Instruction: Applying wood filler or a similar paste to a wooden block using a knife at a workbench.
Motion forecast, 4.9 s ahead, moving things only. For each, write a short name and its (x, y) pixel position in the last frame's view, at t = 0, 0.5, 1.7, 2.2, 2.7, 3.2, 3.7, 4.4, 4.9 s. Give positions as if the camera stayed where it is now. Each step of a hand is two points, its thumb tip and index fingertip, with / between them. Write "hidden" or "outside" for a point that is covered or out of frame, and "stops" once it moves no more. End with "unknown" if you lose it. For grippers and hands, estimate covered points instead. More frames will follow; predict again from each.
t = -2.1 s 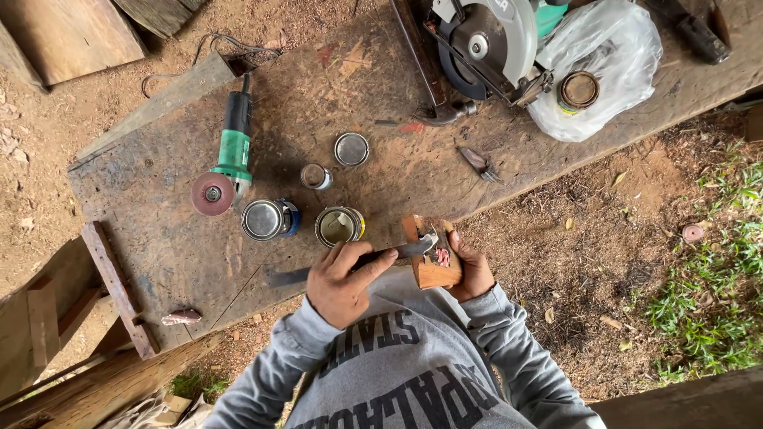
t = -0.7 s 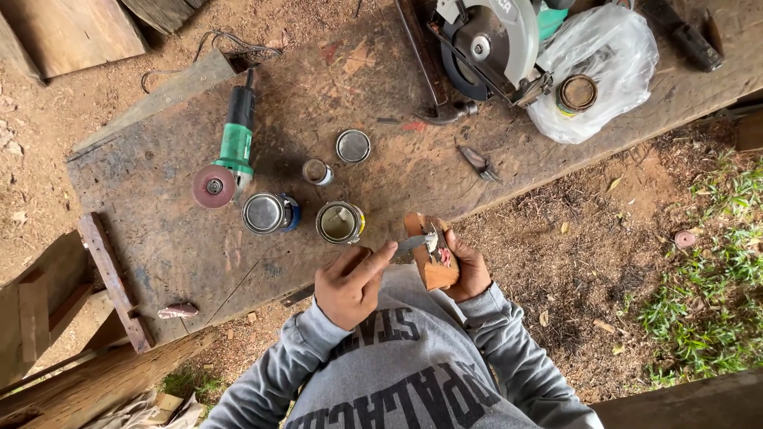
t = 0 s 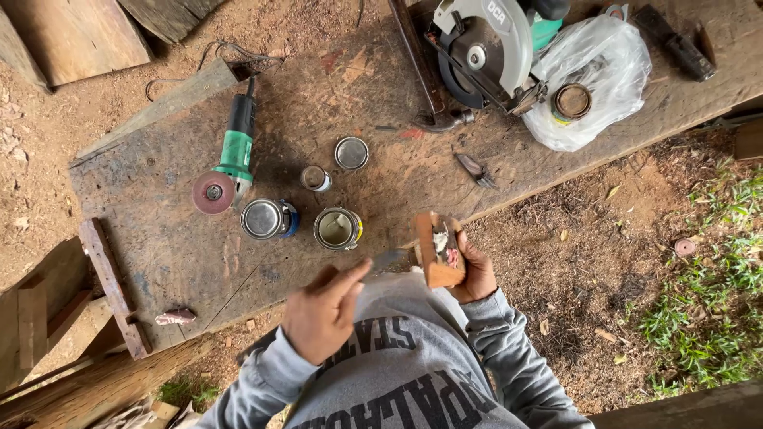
wooden block with paste: (440, 249) (433, 194) hidden (438, 178) stops
long flat knife: (376, 265) (343, 253) (266, 305) (266, 308) (267, 308) (254, 306) (234, 316) (220, 329) (299, 260)
yellow filler can: (339, 229) (339, 229) (339, 229) (339, 229) (339, 229) (339, 229) (339, 229) (270, 278) (254, 247)
round metal can lid: (351, 153) (351, 153) (325, 215) (321, 224) (323, 226) (305, 237) (282, 251) (245, 291) (239, 249)
left hand: (357, 290)/(368, 261) (337, 272)/(342, 260) (270, 322)/(279, 306) (269, 324)/(277, 308) (269, 322)/(279, 308) (257, 318)/(268, 300) (240, 330)/(250, 313) (229, 342)/(233, 334) (296, 280)/(291, 262)
right hand: (465, 239)/(445, 223) (452, 200)/(453, 193) (344, 231)/(323, 192) (340, 243)/(319, 209) (331, 245)/(318, 215) (271, 259)/(233, 218) (251, 240)/(216, 192) (277, 301)/(229, 274) (398, 223)/(405, 193)

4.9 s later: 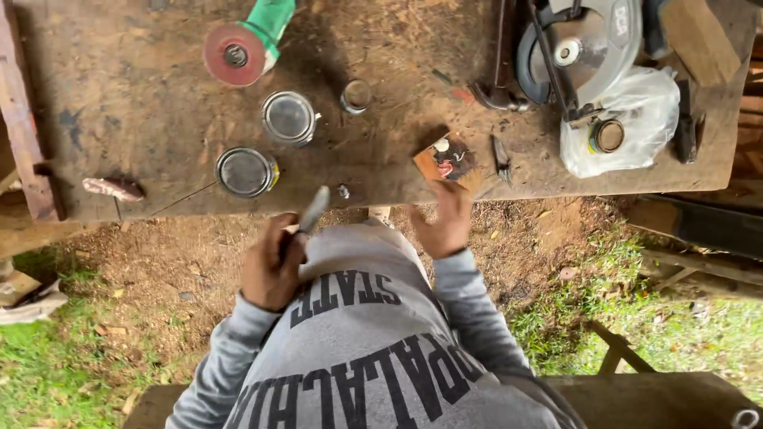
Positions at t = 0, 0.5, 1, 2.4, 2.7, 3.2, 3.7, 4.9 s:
wooden block with paste: (448, 164) (430, 197) (433, 196) (430, 198) (430, 197) (428, 196) stops
long flat knife: (310, 217) (394, 205) (407, 199) (416, 187) (417, 177) (428, 178) (412, 201) (417, 194)
left hand: (302, 237)/(300, 216) (388, 216)/(385, 199) (404, 213)/(404, 193) (409, 198)/(414, 179) (405, 200)/(412, 177) (402, 214)/(425, 179) (399, 217)/(410, 198) (413, 215)/(424, 188)
right hand: (411, 209)/(432, 183) (436, 230)/(479, 188) (437, 228)/(478, 183) (437, 229)/(474, 184) (436, 232)/(475, 184) (436, 229)/(476, 184) (435, 232)/(472, 185) (435, 228)/(470, 181)

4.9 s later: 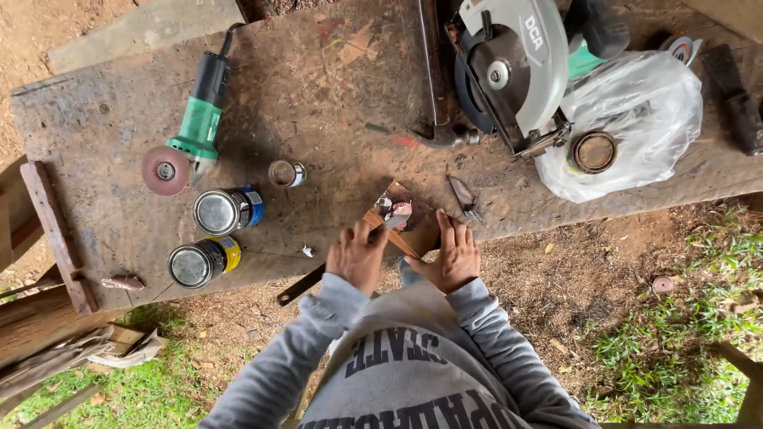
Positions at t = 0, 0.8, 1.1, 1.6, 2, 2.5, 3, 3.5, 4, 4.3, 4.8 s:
wooden block with paste: (405, 220) (401, 223) (405, 225) (403, 225) (402, 225) (403, 225) (408, 230) (406, 230) (414, 236) stops
long flat knife: (377, 232) (373, 212) (372, 219) (364, 236) (377, 244) (374, 230) (375, 234) (373, 222) (376, 243) (384, 243) (376, 239)
left hand: (374, 255)/(383, 226) (343, 239)/(359, 210) (350, 253)/(365, 223) (351, 255)/(357, 232) (365, 265)/(370, 260) (363, 252)/(374, 229) (361, 264)/(373, 238) (351, 259)/(362, 229) (365, 260)/(373, 237) (369, 268)/(379, 234) (370, 267)/(383, 236)
right hand: (409, 262)/(443, 208) (412, 263)/(438, 207) (412, 264)/(438, 208) (412, 267)/(441, 207) (410, 267)/(439, 208) (412, 264)/(440, 208) (418, 267)/(436, 211) (416, 267)/(447, 211) (425, 252)/(430, 232) stops

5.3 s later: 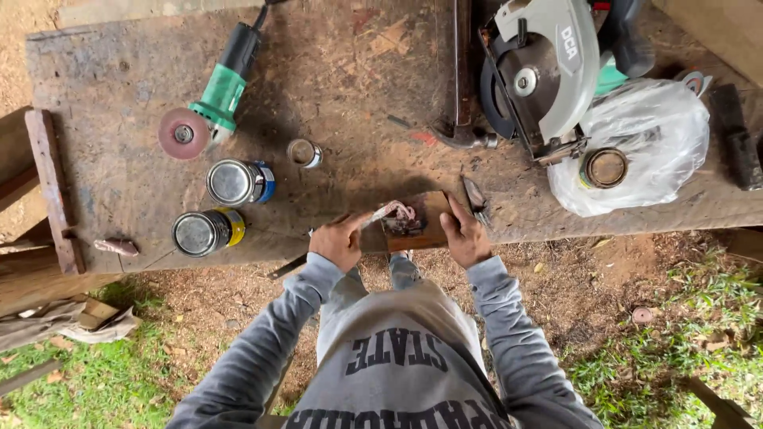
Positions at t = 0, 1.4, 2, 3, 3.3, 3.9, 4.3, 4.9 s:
long flat knife: (373, 217) (376, 226) (389, 204) (322, 191) (386, 213) (369, 226) (371, 239) (376, 237)
left hand: (354, 232)/(370, 213) (351, 251)/(376, 228) (356, 217)/(385, 197) (358, 221)/(382, 213) (355, 229)/(394, 210) (349, 252)/(376, 226) (344, 270)/(368, 239) (351, 270)/(369, 233)
right hand: (443, 215)/(451, 191) (443, 210)/(446, 187) (441, 211)/(444, 187) (441, 212)/(445, 187) (441, 211)/(445, 187) (442, 212)/(445, 187) (440, 216)/(443, 189) (440, 231)/(454, 212)

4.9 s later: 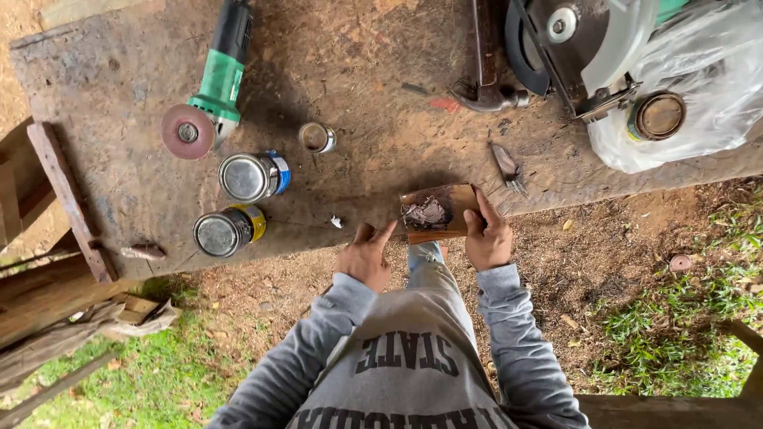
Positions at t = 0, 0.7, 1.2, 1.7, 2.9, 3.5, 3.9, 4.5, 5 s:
wooden block with paste: (439, 213) (438, 221) (437, 227) (444, 227) (447, 229) (437, 238) (449, 231) (449, 221) (441, 237)
long flat knife: (399, 222) (402, 230) (407, 243) (401, 232) (406, 274) (425, 260) (372, 274) (429, 262) (428, 256)
left hand: (376, 258)/(391, 219) (394, 266)/(402, 223) (391, 267)/(410, 238) (387, 253)/(394, 235) (382, 296)/(407, 280) (404, 283)/(426, 268) (361, 306)/(394, 269) (398, 284)/(422, 267) (398, 283)/(421, 266)
right hand: (467, 210)/(479, 190) (462, 228)/(467, 215) (467, 224)/(470, 208) (477, 215)/(464, 207) (475, 227)/(460, 221) (467, 233)/(451, 224) (483, 231)/(464, 216) (494, 216)/(472, 203) (483, 227)/(456, 215)

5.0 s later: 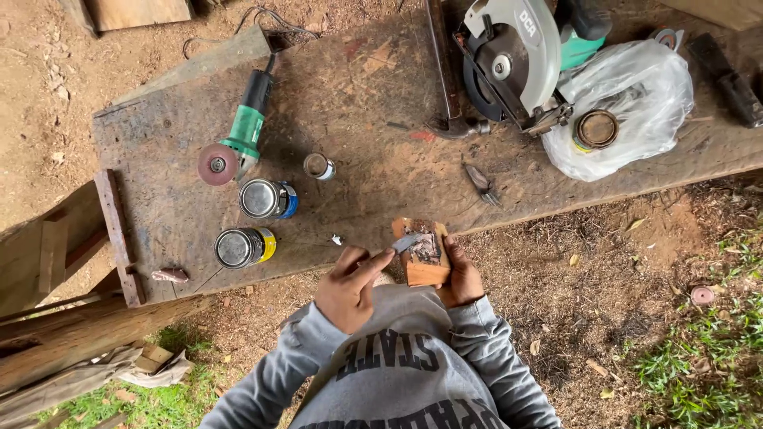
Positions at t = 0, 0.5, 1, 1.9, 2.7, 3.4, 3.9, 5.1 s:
wooden block with paste: (422, 251) (422, 250) (428, 250) (433, 258) (436, 245) (435, 250) (440, 251) (431, 259)
long flat knife: (396, 248) (381, 266) (391, 258) (392, 250) (389, 251) (398, 247) (396, 256) (368, 263)
left hand: (372, 275)/(389, 254) (378, 270)/(372, 266) (387, 262)/(379, 255) (391, 254)/(379, 256) (381, 275)/(401, 243) (384, 269)/(394, 245) (376, 276)/(393, 261) (367, 269)/(358, 266)
right hand: (457, 240)/(435, 232) (451, 238)/(431, 234) (463, 240)/(443, 233) (467, 243)/(443, 230) (472, 237)/(454, 230) (466, 238)/(446, 230) (469, 243)/(451, 238) (463, 251)/(444, 238)

